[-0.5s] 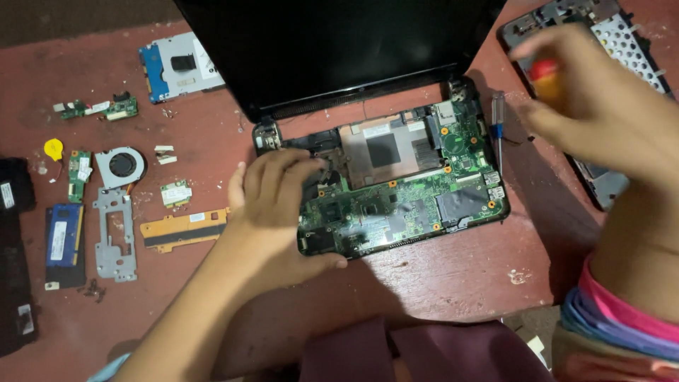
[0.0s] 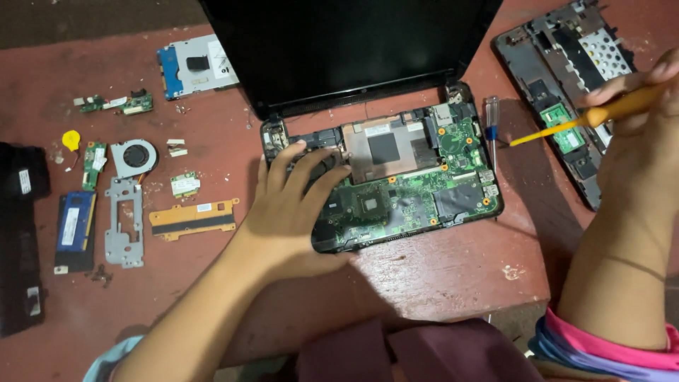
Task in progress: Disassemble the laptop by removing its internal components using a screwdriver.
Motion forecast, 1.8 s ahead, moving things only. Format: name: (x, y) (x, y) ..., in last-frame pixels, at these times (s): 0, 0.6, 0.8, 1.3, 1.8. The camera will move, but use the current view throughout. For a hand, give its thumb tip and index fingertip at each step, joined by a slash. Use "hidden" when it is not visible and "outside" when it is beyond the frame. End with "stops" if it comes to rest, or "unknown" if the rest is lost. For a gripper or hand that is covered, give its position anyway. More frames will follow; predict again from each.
yellow screwdriver with red cap: (603, 114) (537, 153) (436, 192) (399, 206) (400, 210)
left hand: (353, 260)/(347, 171) (357, 252)/(355, 162) (354, 263)/(359, 166) (349, 270)/(366, 182) (353, 271)/(365, 182)
right hand: (674, 87)/(649, 81) (589, 139)/(528, 123) (455, 199)/(461, 164) (403, 219)/(422, 188) (409, 225)/(428, 190)

